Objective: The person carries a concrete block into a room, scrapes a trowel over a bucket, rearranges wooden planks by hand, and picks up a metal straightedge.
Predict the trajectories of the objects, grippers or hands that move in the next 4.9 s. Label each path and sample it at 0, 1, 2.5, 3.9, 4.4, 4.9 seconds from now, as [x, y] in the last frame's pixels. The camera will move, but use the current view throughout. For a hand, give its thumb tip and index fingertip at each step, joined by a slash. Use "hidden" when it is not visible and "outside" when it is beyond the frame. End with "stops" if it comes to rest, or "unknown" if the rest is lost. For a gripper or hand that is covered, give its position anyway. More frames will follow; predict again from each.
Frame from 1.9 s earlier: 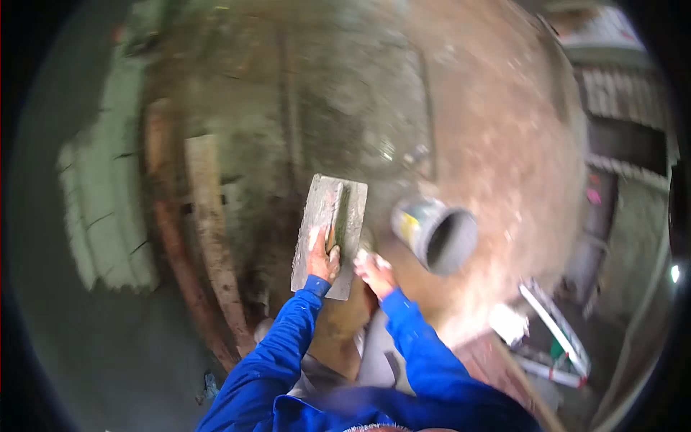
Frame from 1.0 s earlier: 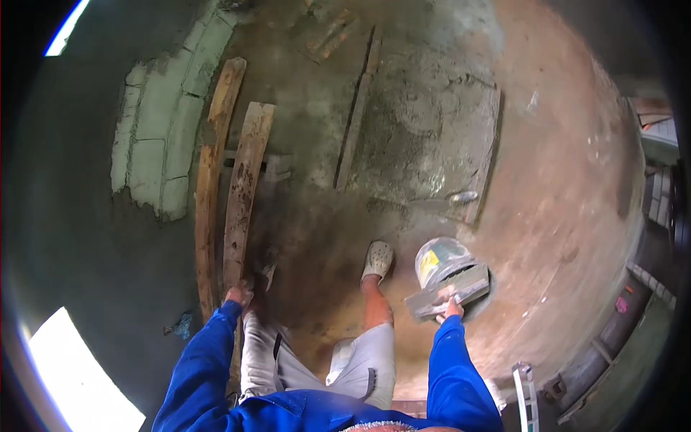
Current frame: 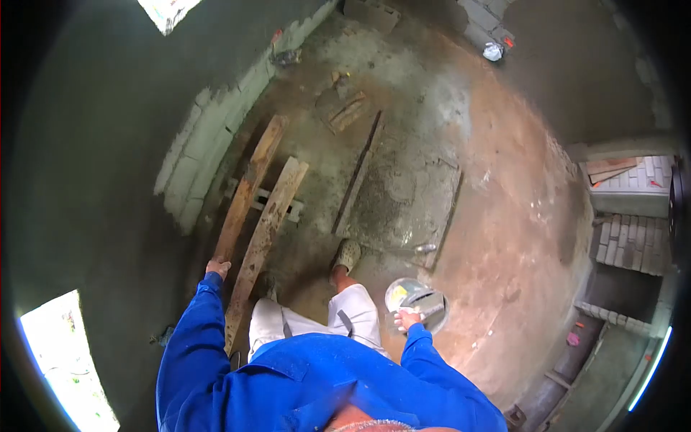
left hand: [232, 262]/[224, 257] [312, 31]/[304, 33] outside unknown
right hand: [399, 308]/[398, 308] [458, 130]/[458, 134] outside unknown

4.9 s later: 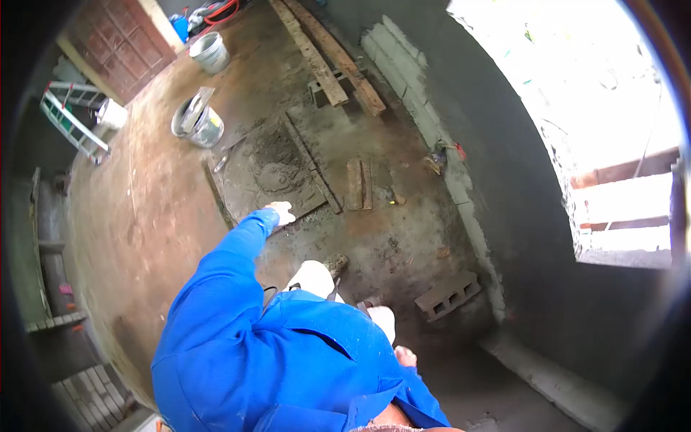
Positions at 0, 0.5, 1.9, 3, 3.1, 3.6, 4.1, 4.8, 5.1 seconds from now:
pale mortar-stained wooden plank: [308, 49] [308, 49] [308, 49] [308, 49] [308, 49] [308, 49] [308, 49] [288, 39] [283, 26]
left hand: [293, 217]/[288, 207] [257, 274]/[250, 273] [219, 90]/[213, 98] [227, 8]/[228, 10] [231, 6]/[232, 7] outside [282, 17]/[290, 16] [281, 13]/[290, 12] outside
right hand: [396, 349]/[397, 348] [424, 235]/[425, 233] [345, 56]/[345, 58] [284, 22]/[285, 25] [287, 27]/[287, 29] [289, 3]/[288, 5] [242, 18]/[242, 19] [239, 23]/[238, 26] [273, 8]/[271, 16]

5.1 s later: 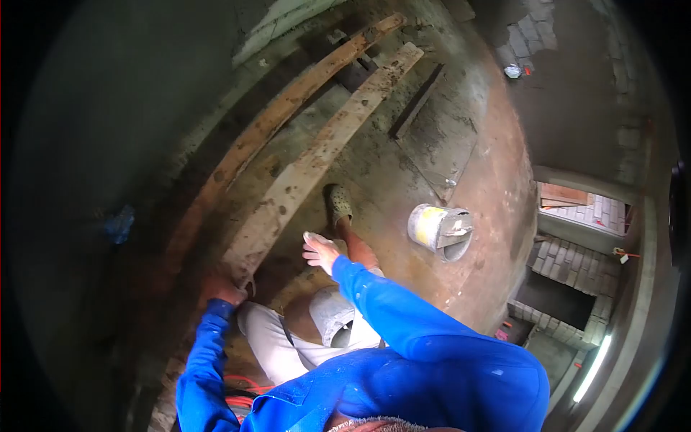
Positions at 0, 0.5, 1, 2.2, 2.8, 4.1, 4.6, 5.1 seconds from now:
pale mortar-stained wooden plank: [270, 216] [363, 196] [447, 90] [434, 39] [415, 52] [434, 30] stops
reddish-brown wooden plank: [221, 178] [221, 178] [221, 178] [221, 178] [221, 178] [368, 132] [412, 71] [432, 47]
left hand: [237, 286]/[217, 257] [329, 333]/[285, 329] [445, 183]/[407, 180] [444, 28]/[427, 26] [415, 46]/[398, 46] [302, 150]/[299, 155] [451, 34]/[438, 37] [470, 19]/[465, 21]
right hand: [309, 234]/[308, 235] [379, 198]/[367, 198] [477, 94]/[464, 95] [454, 27]/[445, 32] [439, 38]/[432, 44] [491, 37]/[483, 36] [518, 10]/[515, 11] [554, 9]/[541, 2]

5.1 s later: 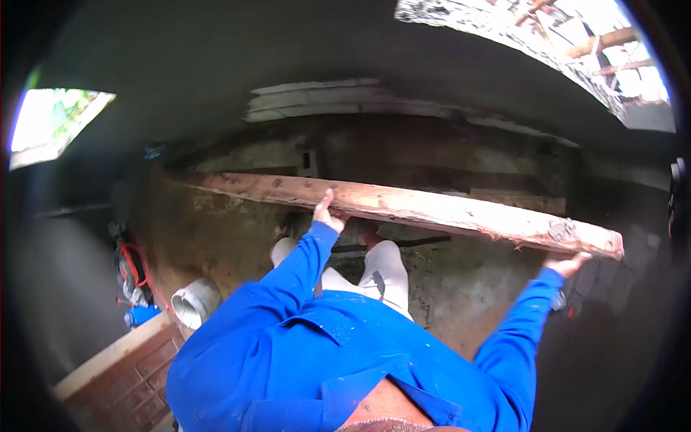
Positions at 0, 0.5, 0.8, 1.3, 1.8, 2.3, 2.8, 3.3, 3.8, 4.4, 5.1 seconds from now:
reddish-brown wooden plank: [373, 202] [368, 194] [370, 179] [483, 167] [520, 156] [501, 148] [196, 179] stops
left hand: [330, 188]/[333, 188] [318, 211]/[326, 224] [283, 165]/[273, 158] [385, 168]/[367, 169] [444, 152]/[429, 149] [424, 157]/[415, 148] [383, 188]/[372, 169] [285, 178]/[278, 165] [183, 300]/[186, 299] [181, 343]/[188, 347] [132, 300]/[136, 303]
right hand: [590, 254]/[581, 228] [395, 207]/[394, 205] [400, 211]/[397, 205] [500, 201]/[495, 198] [488, 174]/[474, 172] [487, 165]/[476, 163] [453, 209]/[445, 213] [438, 227]/[436, 238] [240, 197]/[245, 197] [203, 207]/[206, 206] [143, 194]/[143, 194]

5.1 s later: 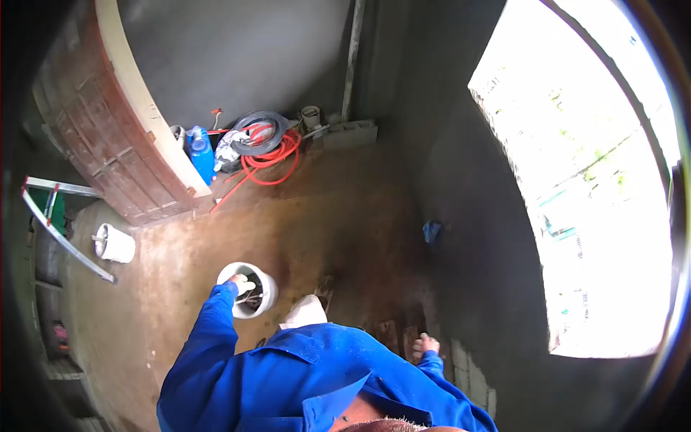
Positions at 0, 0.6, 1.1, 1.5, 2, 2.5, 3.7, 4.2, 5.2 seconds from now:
long metal straightedge: [354, 49] [354, 49] [354, 49] [359, 10] [356, 8] outside outside hidden hidden
left hand: [254, 284]/[247, 281] [316, 90]/[316, 93] [355, 8]/[341, 2] [366, 12]/[353, 4] outside outside outside outside outside
right hand: [421, 334]/[422, 339] [408, 243]/[407, 247] [435, 179]/[434, 182] [350, 204]/[344, 204] [357, 139]/[356, 144] [291, 182]/[286, 182] [360, 412]/outside unknown

